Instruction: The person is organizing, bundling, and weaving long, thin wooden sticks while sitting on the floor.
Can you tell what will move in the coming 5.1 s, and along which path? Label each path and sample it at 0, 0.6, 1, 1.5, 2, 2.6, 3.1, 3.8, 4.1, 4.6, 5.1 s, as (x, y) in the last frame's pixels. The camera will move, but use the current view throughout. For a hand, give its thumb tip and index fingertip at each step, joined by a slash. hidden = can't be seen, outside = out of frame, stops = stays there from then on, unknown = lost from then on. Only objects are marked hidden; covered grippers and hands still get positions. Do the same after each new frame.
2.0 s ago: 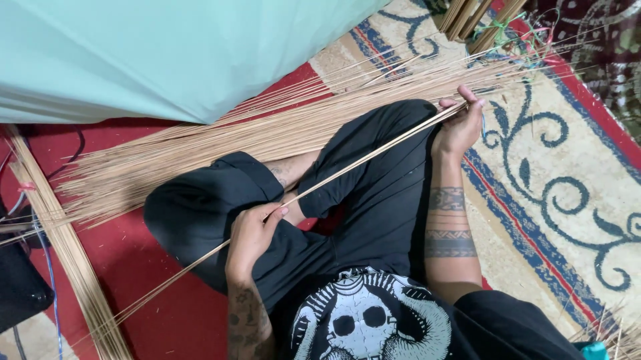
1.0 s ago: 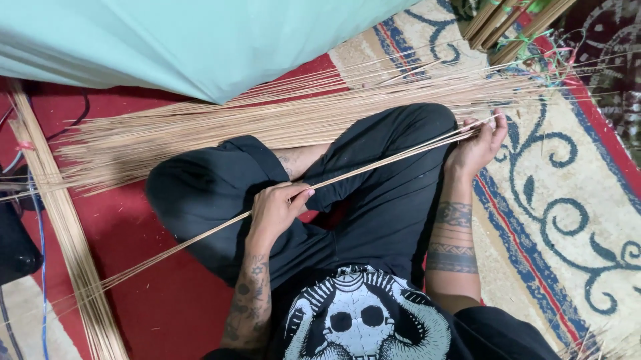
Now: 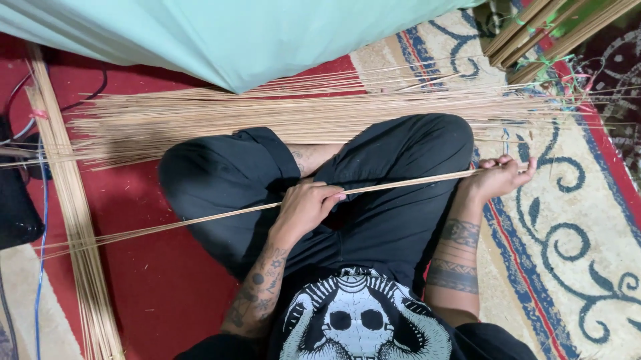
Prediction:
small bunch of thin wooden sticks: (292, 202) (311, 211) (299, 206) stops
single long thin wooden stick: hidden hidden hidden hidden hidden (382, 107) (384, 102) (394, 108) (394, 108) (391, 118) (383, 103)
left hand: (338, 195)/(340, 190) (373, 215)/(373, 218) (330, 148)/(328, 131) (302, 117)/(305, 116) (290, 105)/(292, 100) (300, 115)/(309, 110) (283, 107)/(267, 95) (262, 98)/(261, 91) (263, 96)/(262, 94) (283, 101)/(287, 95) (268, 100)/(275, 94)
right hand: (517, 160)/(538, 152) (391, 109)/(393, 100) (345, 136)/(345, 126) (343, 136)/(342, 129) (339, 134)/(338, 128) (384, 100)/(369, 102) (398, 97)/(382, 95) (378, 101)/(371, 100) (377, 100)/(371, 99) (359, 110)/(354, 106) (379, 101)/(371, 96)

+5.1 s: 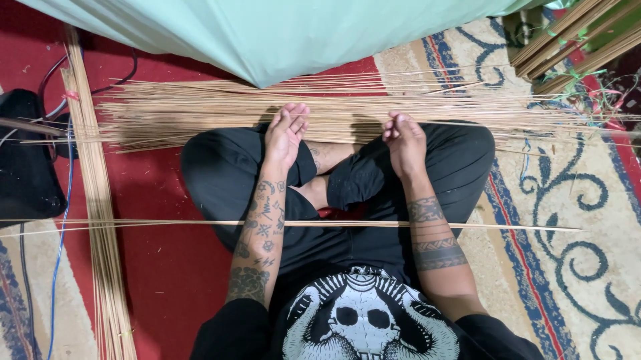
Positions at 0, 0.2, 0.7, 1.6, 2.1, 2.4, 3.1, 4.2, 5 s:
single long thin wooden stick: (401, 120) (399, 120) (395, 120) (145, 58) (133, 38) (420, 40) (436, 122) (421, 126) (210, 168)
left hand: (286, 109)/(293, 104) (291, 111)/(293, 106) (288, 110)/(293, 106) (215, 80)/(225, 62) (261, 81)/(265, 67) (321, 82)/(339, 63) (317, 130)/(318, 128) (257, 116)/(235, 109) (106, 189)/(116, 178)
right hand: (397, 117)/(389, 112) (395, 117)/(385, 113) (398, 116)/(389, 113) (376, 131)/(372, 126) (374, 132)/(370, 125) (367, 135)/(366, 126) (424, 111)/(410, 114) (409, 113)/(394, 113) (394, 121)/(385, 122)

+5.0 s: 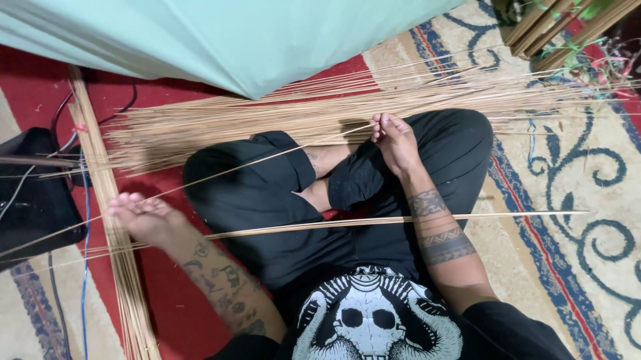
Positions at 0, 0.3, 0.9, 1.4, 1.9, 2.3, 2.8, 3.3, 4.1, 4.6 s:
small bunch of thin wooden sticks: (316, 225) (316, 225) (316, 225) (338, 221) (328, 182) (323, 188) (323, 199) (324, 191) (317, 166) (324, 168)
single long thin wooden stick: (205, 180) (195, 182) (335, 174) (328, 214) hidden hidden hidden hidden hidden hidden
left hand: (110, 208)/(119, 196) (277, 155)/(289, 147) (291, 169)/(302, 179) (376, 226)/(381, 201) (325, 188)/(321, 185) (328, 190)/(326, 185) (379, 185)/(380, 181) (353, 183)/(350, 183) (339, 167)/(337, 167) (331, 171)/(330, 156)
right hand: (385, 117)/(376, 119) (376, 125)/(370, 128) (578, 162)/(598, 156) (575, 179)/(572, 171) (528, 131)/(549, 120) (536, 106)/(546, 93) (549, 116)/(540, 117) (568, 132)/(553, 121) (548, 152)/(562, 155) (330, 151)/(333, 140)

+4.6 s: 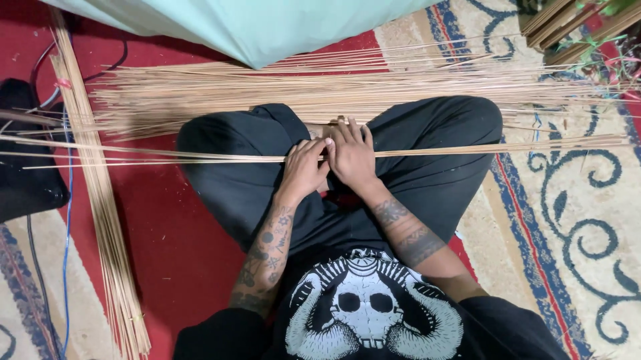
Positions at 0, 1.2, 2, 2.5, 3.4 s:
small bunch of thin wooden sticks: (320, 158) (311, 162) (311, 162) (311, 162) (302, 193)
left hand: (327, 161)/(327, 145) (349, 131)/(340, 104) (241, 139)/(250, 104) (268, 152)/(260, 138) (337, 196)/(324, 202)
right hand: (327, 140)/(332, 128) (346, 131)/(341, 108) (449, 116)/(452, 82) (478, 131)/(494, 112) (356, 200)/(363, 202)

